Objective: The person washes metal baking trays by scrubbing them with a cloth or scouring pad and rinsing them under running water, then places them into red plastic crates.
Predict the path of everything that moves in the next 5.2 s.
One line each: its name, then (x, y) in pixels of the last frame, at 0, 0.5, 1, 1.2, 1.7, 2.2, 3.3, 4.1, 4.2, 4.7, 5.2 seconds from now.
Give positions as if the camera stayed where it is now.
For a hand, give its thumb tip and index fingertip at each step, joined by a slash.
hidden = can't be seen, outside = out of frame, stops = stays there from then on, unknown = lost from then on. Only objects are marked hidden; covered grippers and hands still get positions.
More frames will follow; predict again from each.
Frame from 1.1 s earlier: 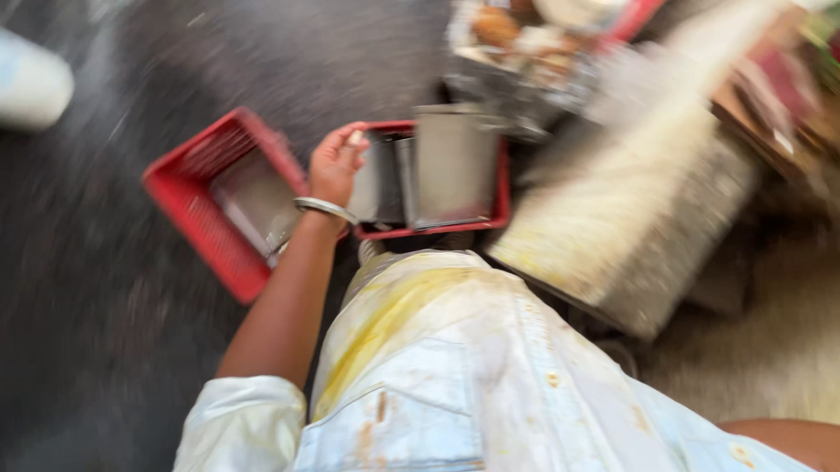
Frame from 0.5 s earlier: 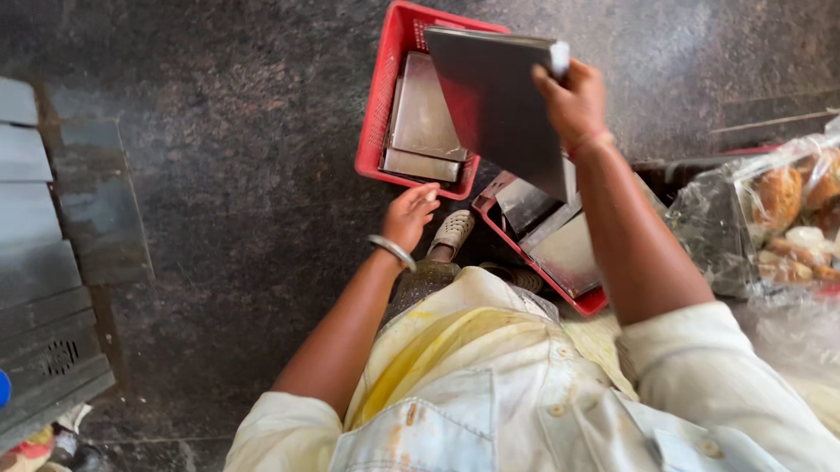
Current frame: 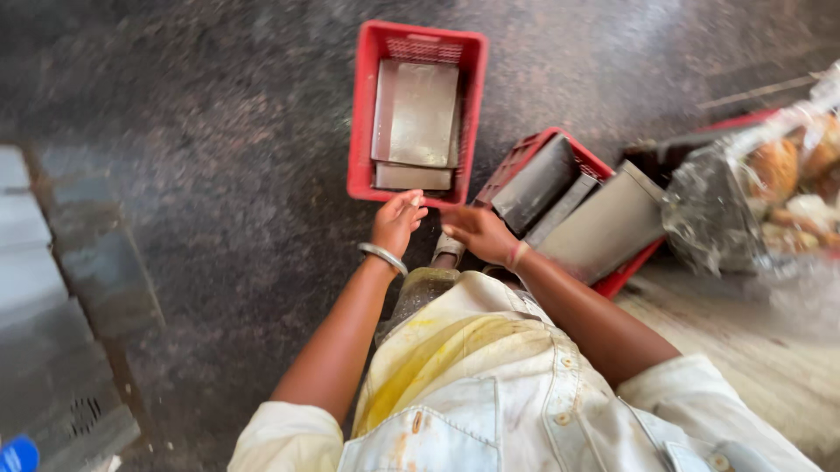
rectangular metal baking tray: (601, 229) (601, 229) (601, 229) (601, 229) (597, 138) (710, 165) (689, 379) (661, 304) (654, 299) (670, 312) (658, 311)
left hand: (416, 198)/(422, 192) (529, 124)/(526, 110) (492, 175)/(493, 160) (436, 195)/(435, 187) (446, 179)/(448, 169) (511, 138)/(511, 129) (800, 368)/(799, 362) (763, 287)/(756, 285) (764, 294)/(760, 294) (755, 296)/(752, 286) (758, 295)/(753, 292)
right hand: (448, 227)/(443, 207) (628, 189)/(624, 183) (595, 149)/(598, 144) (599, 118)/(618, 93) (601, 115)/(606, 100) (697, 186)/(688, 171) (667, 446)/(644, 418) (652, 372)/(621, 355) (645, 368)/(618, 351) (673, 372)/(649, 364) (655, 380)/(629, 363)

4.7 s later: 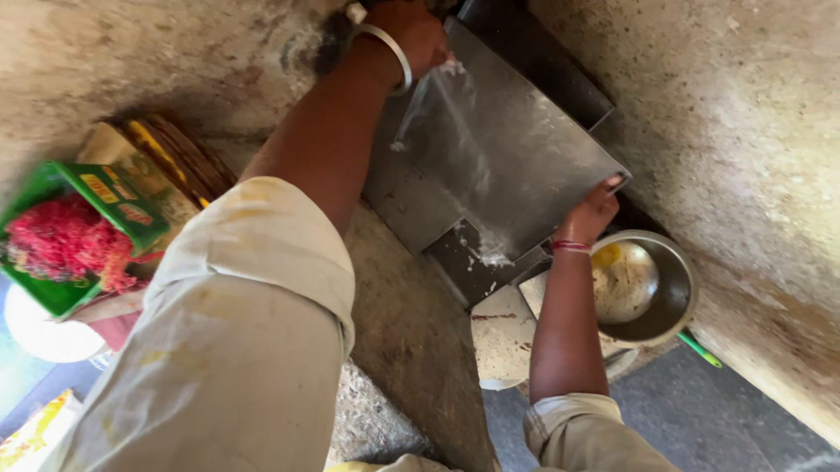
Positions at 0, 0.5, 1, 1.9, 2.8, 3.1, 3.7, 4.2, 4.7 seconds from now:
rectangular metal baking tray: (505, 147) (514, 139) (483, 131) (506, 135) (452, 140) (525, 243) (480, 128) (469, 147) (607, 254)
left hand: (446, 53)/(431, 49) (445, 48)/(443, 45) (447, 46)/(433, 41) (435, 37)/(434, 32) (441, 72)/(429, 49) (458, 53)/(432, 49) (470, 42)/(419, 60) (464, 34)/(431, 29) (445, 112)/(403, 104)
right hand: (615, 178)/(595, 208) (632, 198)/(604, 203) (579, 179)/(552, 178) (625, 188)/(593, 203) outside/(524, 41) (550, 213)/(550, 223) (515, 214)/(511, 197) (510, 219)/(509, 214) (647, 281)/(647, 277)

